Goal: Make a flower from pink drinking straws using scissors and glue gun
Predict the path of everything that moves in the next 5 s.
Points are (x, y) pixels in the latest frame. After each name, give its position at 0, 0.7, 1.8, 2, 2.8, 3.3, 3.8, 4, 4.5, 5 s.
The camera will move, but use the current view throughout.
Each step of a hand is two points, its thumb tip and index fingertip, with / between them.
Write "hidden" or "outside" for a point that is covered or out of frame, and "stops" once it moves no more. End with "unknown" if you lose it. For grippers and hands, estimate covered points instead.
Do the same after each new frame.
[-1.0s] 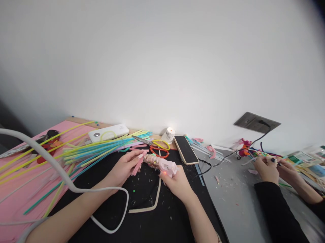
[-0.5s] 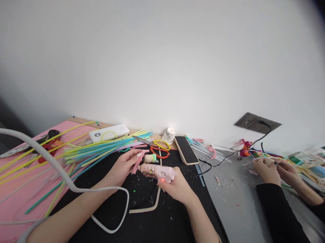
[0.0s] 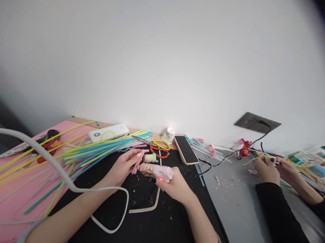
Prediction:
pink hot glue gun: (158, 171) (165, 163) (156, 175) (158, 172) (168, 162) (179, 188) (203, 185) (206, 183) (205, 181) (208, 184)
glued bundle of pink straw pieces: (138, 162) (139, 165) (137, 162) (137, 163) (138, 166) (138, 164) (138, 164) (138, 164) (136, 160) (129, 153)
left hand: (145, 153)/(145, 151) (147, 156)/(148, 152) (145, 154)/(144, 153) (145, 154)/(145, 153) (146, 157)/(146, 154) (145, 155)/(146, 153) (146, 154)/(146, 153) (145, 154)/(146, 153) (141, 150)/(141, 149) (132, 144)/(129, 141)
right hand: (159, 181)/(158, 183) (161, 171)/(158, 167) (157, 184)/(161, 187) (159, 182)/(158, 183) (164, 168)/(161, 164) (192, 199)/(182, 188) (213, 198)/(208, 187) (214, 195)/(211, 184) (214, 187)/(212, 179) (149, 152)/(143, 153)

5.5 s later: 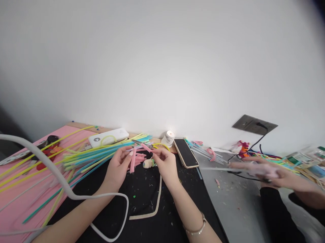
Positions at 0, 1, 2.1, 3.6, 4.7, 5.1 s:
glued bundle of pink straw pieces: (133, 160) (138, 163) (143, 169) (144, 172) stops
short pink straw piece: (147, 148) (142, 158) (145, 170) (145, 173) stops
left hand: (135, 151)/(133, 148) (137, 155)/(135, 150) (142, 160)/(142, 154) (143, 162)/(145, 156) stops
right hand: (154, 154)/(150, 153) (148, 167)/(141, 162) (147, 164)/(148, 171) (148, 164)/(147, 172) (148, 165)/(151, 172) (148, 167)/(150, 173)

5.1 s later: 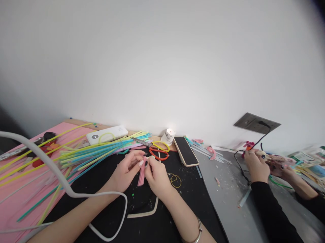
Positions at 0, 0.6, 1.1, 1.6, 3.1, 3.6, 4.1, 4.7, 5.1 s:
pink hot glue gun: (281, 161) (281, 161) (281, 161) (281, 161) (281, 161) (281, 161) (281, 161) (214, 174) (221, 165)
glued bundle of pink straw pieces: (142, 171) (141, 171) (140, 174) (146, 168) (146, 161) (146, 162) (148, 164) (145, 161) (144, 157)
left hand: (144, 161)/(145, 155) (143, 160)/(144, 154) (148, 162)/(149, 156) (150, 165)/(151, 173) (143, 163)/(146, 160) (147, 162)/(151, 161) (145, 164)/(147, 160) (144, 163)/(146, 156) (142, 159)/(145, 157)
right hand: (147, 165)/(149, 171) (148, 164)/(148, 171) (149, 159)/(153, 168) (154, 158)/(159, 165) (155, 156)/(154, 164) (162, 153)/(160, 154) (214, 168)/(207, 158) (225, 181)/(213, 169) (220, 174)/(218, 168)

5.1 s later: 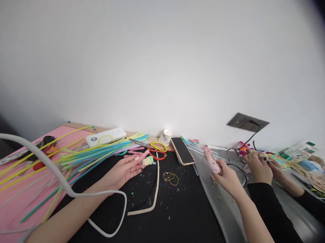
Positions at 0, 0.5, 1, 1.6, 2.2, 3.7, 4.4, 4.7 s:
pink hot glue gun: (212, 161) (203, 155) (171, 161) (170, 164) (166, 166) (163, 169) (160, 173) (160, 172)
glued bundle of pink straw pieces: (142, 157) (144, 159) (150, 166) (150, 179) (141, 165) (141, 163) (140, 161) (140, 161)
left hand: (141, 159)/(143, 157) (142, 161)/(144, 155) (148, 166)/(150, 161) (153, 181)/(152, 176) (146, 161)/(146, 157) (145, 159)/(145, 156) (143, 157)/(142, 156) (143, 157)/(142, 156)
right hand: (214, 171)/(213, 165) (195, 159)/(192, 150) (161, 169)/(162, 163) (159, 171)/(159, 166) (161, 174)/(160, 171) (159, 178)/(164, 179) (158, 184)/(166, 183) (158, 182)/(166, 182)

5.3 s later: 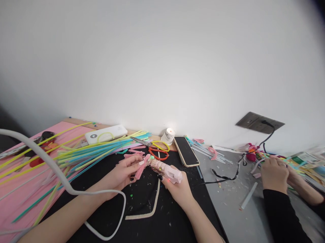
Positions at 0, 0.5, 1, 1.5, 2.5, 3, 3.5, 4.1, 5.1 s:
pink hot glue gun: (167, 171) (167, 171) (161, 178) (162, 177) (171, 168) (166, 173) (160, 181) (162, 177) (166, 170)
right hand: (162, 178)/(167, 180) (162, 179)/(167, 180) (159, 186)/(168, 187) (160, 185)/(168, 185) (165, 175)/(164, 173) (162, 181)/(169, 183) (159, 190)/(167, 189) (160, 186)/(169, 186) (163, 179)/(166, 180)

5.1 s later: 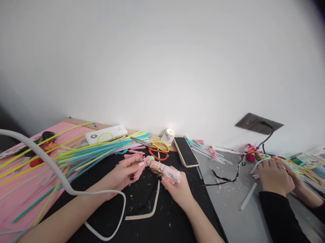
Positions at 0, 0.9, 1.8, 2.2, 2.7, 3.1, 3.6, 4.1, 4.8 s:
pink hot glue gun: (166, 171) (183, 164) (209, 176) (212, 180) stops
glued bundle of pink straw pieces: (141, 168) (141, 168) (128, 153) (124, 151) (129, 153) (136, 158) (138, 160) (138, 160) (140, 162)
short pink straw piece: hidden hidden hidden (135, 151) (142, 151) (147, 152) (146, 153) (143, 157) (142, 163)
left hand: (146, 163)/(145, 162) (145, 163)/(146, 161) (131, 150)/(129, 148) (126, 146)/(122, 147) (133, 149)/(128, 149) (139, 156)/(137, 153) (141, 157)/(138, 156) (140, 158)/(137, 155) (143, 159)/(139, 158)
right hand: (163, 179)/(166, 180) (178, 168)/(177, 168) (205, 173)/(203, 165) (143, 152)/(138, 153) (153, 156)/(144, 152) (155, 162)/(149, 156) (153, 163)/(146, 158) (147, 167)/(142, 161) (148, 167)/(143, 167)

